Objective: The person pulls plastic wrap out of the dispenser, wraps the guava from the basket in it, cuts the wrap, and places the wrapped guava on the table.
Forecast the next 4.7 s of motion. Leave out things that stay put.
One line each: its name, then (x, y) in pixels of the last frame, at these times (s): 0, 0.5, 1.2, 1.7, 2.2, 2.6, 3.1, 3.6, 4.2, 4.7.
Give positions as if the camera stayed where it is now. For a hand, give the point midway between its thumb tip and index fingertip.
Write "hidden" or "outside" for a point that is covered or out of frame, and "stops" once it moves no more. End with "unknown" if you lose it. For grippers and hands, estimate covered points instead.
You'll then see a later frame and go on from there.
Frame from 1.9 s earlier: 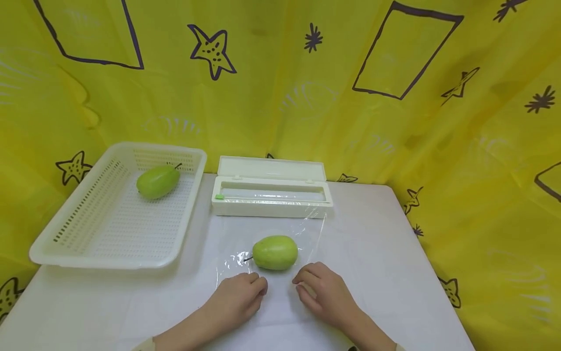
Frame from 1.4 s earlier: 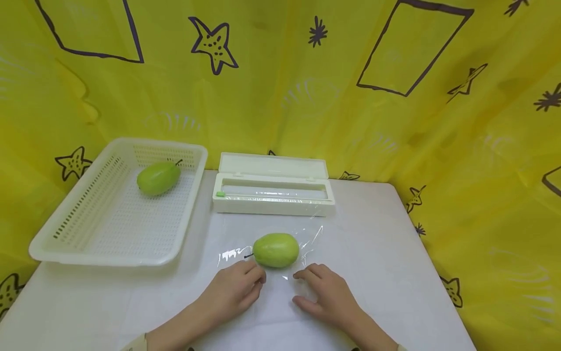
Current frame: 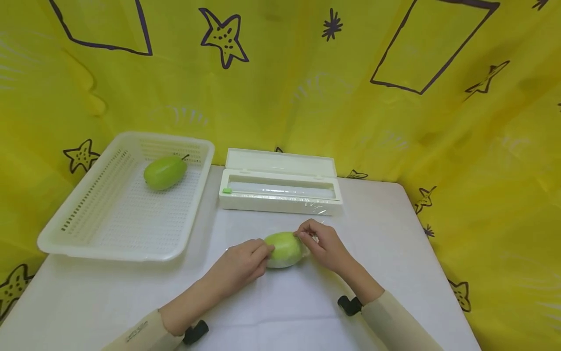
green guava: (282, 250) (283, 246) (283, 243) (283, 240) (273, 237) (275, 236) (275, 235) (274, 234) (282, 239) (279, 235)
clear plastic wrap sheet: (282, 242) (283, 240) (283, 237) (284, 234) (277, 230) (276, 230) (276, 230) (275, 229) (283, 236) (281, 231)
left hand: (272, 257) (268, 246) (275, 242) (281, 243) (276, 240) (276, 238) (276, 235) (272, 231) (286, 240) (276, 240)
right hand: (303, 236) (305, 230) (307, 230) (307, 229) (277, 246) (280, 240) (281, 235) stops

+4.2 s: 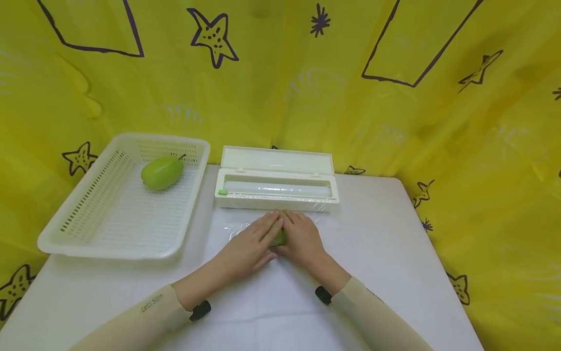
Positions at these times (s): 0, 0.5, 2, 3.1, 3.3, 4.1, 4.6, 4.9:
green guava: (278, 236) (275, 232) (275, 225) (277, 216) (277, 215) stops
clear plastic wrap sheet: (278, 233) (276, 228) (276, 221) (277, 212) stops
left hand: (281, 237) (271, 237) (272, 231) (277, 220) (277, 218) (272, 218) stops
right hand: (277, 231) (276, 231) (276, 226) (281, 217) stops

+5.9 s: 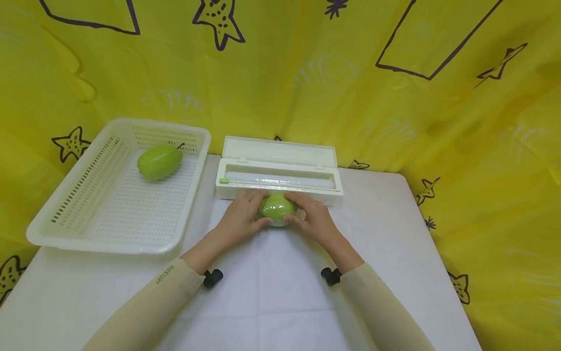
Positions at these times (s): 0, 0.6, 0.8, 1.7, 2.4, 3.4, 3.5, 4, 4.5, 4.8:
left hand: (275, 207) (275, 207) (275, 208) (270, 212) (251, 213) (259, 199) (259, 199) (258, 198) (251, 201) (258, 201)
right hand: (289, 207) (298, 205) (305, 219) (289, 203) stops

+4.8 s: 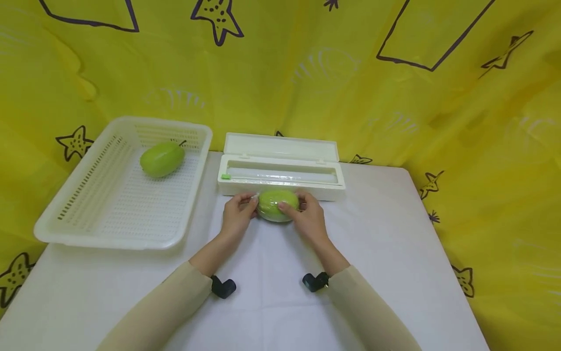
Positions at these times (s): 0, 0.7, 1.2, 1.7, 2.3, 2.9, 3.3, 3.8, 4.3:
green guava: (278, 206) (278, 205) (278, 206) (276, 206) (280, 212) (278, 214) (263, 214) stops
clear plastic wrap sheet: (276, 203) (276, 202) (276, 203) (273, 203) (279, 208) (278, 210) (259, 210) stops
left hand: (260, 197) (262, 195) (262, 196) (254, 202) (287, 217) (284, 221) (259, 210) (219, 180) (229, 176)
right hand: (291, 200) (291, 200) (291, 200) (291, 200) (293, 200) (296, 200) (300, 193) (244, 177) (227, 174)

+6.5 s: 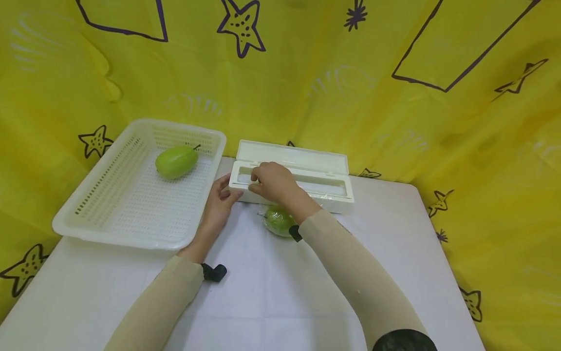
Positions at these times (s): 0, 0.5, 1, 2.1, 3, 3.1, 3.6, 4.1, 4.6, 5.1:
small green slide cutter: (255, 183) (256, 184) (263, 185) (271, 186) (270, 186) (270, 186) (270, 186) (273, 187) (283, 188) (286, 188)
right hand: (257, 185) (261, 184) (269, 185) (275, 186) (275, 186) (273, 186) (272, 187) (276, 187) (287, 188) (292, 190)

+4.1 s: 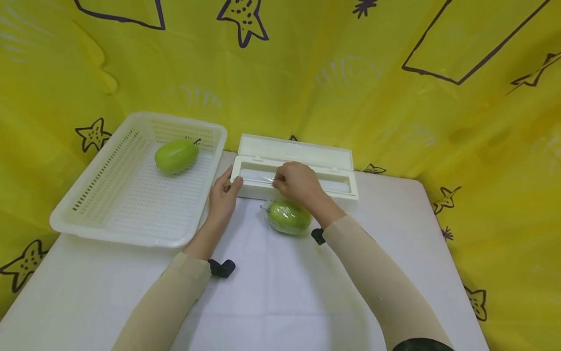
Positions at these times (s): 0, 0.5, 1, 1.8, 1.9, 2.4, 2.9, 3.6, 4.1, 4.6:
small green slide cutter: (275, 183) (285, 184) (289, 185) (290, 185) (291, 185) (293, 186) (269, 183) (249, 180) stops
right hand: (278, 184) (289, 185) (295, 186) (298, 187) (299, 188) (297, 188) (272, 184) (297, 189) (278, 187) (277, 196)

